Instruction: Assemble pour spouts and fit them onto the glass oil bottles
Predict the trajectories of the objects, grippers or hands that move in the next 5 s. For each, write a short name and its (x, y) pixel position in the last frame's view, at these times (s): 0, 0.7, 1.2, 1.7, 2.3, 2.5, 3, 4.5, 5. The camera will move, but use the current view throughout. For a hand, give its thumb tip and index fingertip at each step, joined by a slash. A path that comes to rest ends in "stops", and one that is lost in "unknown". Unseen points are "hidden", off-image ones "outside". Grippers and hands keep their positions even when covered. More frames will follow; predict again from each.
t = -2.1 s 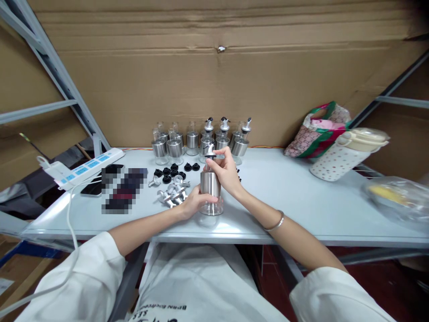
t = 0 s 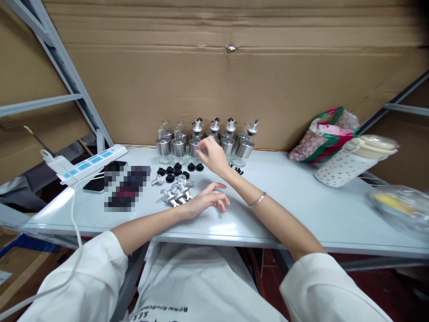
silver pour spout body: hidden (191, 184) (216, 173) (221, 185) stops
small black spout plug: hidden hidden hidden hidden (245, 181) (245, 181) (247, 176) (226, 178) (226, 177)
left hand: (229, 195)/(226, 190) (229, 201)/(228, 192) (228, 197)/(226, 191) (226, 193)/(218, 184) (222, 192)/(222, 184) (223, 193)/(222, 184) (222, 195)/(221, 186) (224, 197)/(218, 179) (225, 197)/(219, 179)
right hand: (197, 152)/(196, 148) (197, 183)/(194, 185) (219, 170)/(221, 173) (220, 179)/(222, 180) (247, 180)/(255, 183) (245, 182)/(251, 184) (246, 177)/(249, 176) (225, 183)/(228, 177) (225, 182)/(227, 176)

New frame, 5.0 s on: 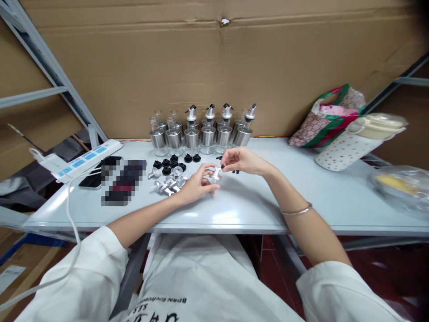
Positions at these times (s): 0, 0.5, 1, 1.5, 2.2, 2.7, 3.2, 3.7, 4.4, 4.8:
silver pour spout body: (215, 174) (216, 175) (217, 176) (218, 175) (213, 171) (216, 157) (217, 155) (218, 154) (221, 156) (219, 162)
black ribbed stopper: hidden hidden hidden hidden hidden (175, 160) (174, 159) (175, 150) (210, 168) (213, 172)
left hand: (221, 187)/(215, 170) (221, 187)/(216, 170) (222, 189)/(218, 171) (218, 189)/(222, 168) (213, 182)/(219, 163) (171, 156)/(177, 156) (172, 157)/(175, 155) (172, 150)/(173, 151) (204, 175)/(199, 174) (207, 179)/(204, 179)
right hand: (221, 173)/(223, 166) (221, 174)/(225, 168) (222, 175)/(226, 171) (224, 177)/(226, 174) (217, 168)/(218, 169) (222, 155)/(225, 155) (223, 154)/(226, 154) (224, 152)/(227, 153) (227, 152)/(227, 153) (225, 158)/(224, 158)

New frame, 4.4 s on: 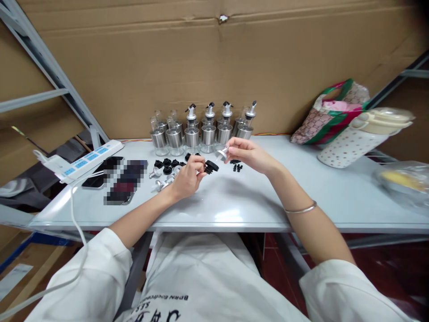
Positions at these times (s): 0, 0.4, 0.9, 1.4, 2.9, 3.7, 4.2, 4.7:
silver pour spout body: (222, 154) (220, 161) (220, 164) (219, 163) (207, 164) stops
left hand: (205, 174)/(200, 172) (208, 177)/(205, 177) (208, 176)/(205, 177) (209, 176)/(211, 166) (205, 178)/(205, 165) (206, 179)/(205, 170) stops
right hand: (228, 150)/(227, 151) (225, 156)/(224, 156) (226, 159)/(226, 160) (225, 159)/(226, 159) (212, 178)/(210, 167) (211, 178)/(213, 170) stops

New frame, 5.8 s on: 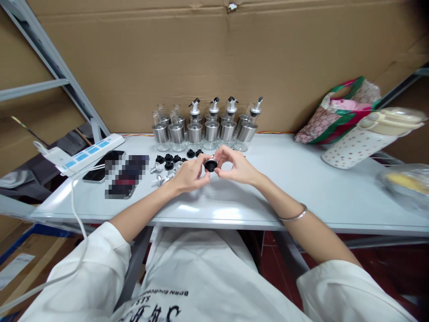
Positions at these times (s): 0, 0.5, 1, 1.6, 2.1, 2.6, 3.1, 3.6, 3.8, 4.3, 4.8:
left hand: (207, 174)/(211, 162) (208, 173)/(211, 160) (208, 171)/(209, 158) (208, 171)/(213, 160) (210, 169)/(210, 158) (208, 170)/(210, 160) (208, 173)/(210, 161) (208, 172)/(211, 162) (208, 173)/(212, 163) (208, 177)/(212, 165) (207, 178)/(208, 170)
right hand: (216, 171)/(217, 162) (216, 171)/(214, 159) (216, 172)/(217, 166) (215, 170)/(216, 161) (216, 167)/(217, 157) (217, 171)/(212, 160) (218, 171)/(211, 162) (216, 172)/(213, 164) (217, 174)/(215, 165) (216, 178)/(215, 168) (217, 178)/(217, 172)

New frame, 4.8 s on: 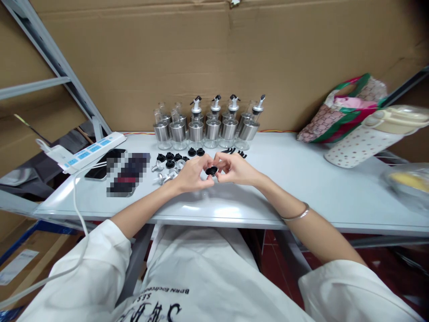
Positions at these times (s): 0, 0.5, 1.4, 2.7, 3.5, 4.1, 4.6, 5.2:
silver pour spout body: (212, 166) (210, 160) (214, 156) (210, 164) (206, 165) (211, 168) stops
black ribbed stopper: (211, 171) (210, 165) (214, 163) (209, 168) (202, 172) stops
black spout flip lever: hidden hidden hidden (241, 154) (229, 154) (217, 166) stops
left hand: (208, 176)/(209, 169) (206, 172)/(205, 163) (214, 169)/(216, 158) (205, 172)/(213, 169) (207, 169)/(209, 162) (216, 175)/(212, 164) (216, 176)/(212, 166) (219, 180)/(213, 162)
right hand: (218, 177)/(218, 170) (215, 173)/(217, 164) (215, 169)/(219, 158) (244, 153)/(244, 154) (233, 151)/(234, 152) (218, 164)/(224, 162) (217, 164)/(220, 163) (219, 171)/(219, 164)

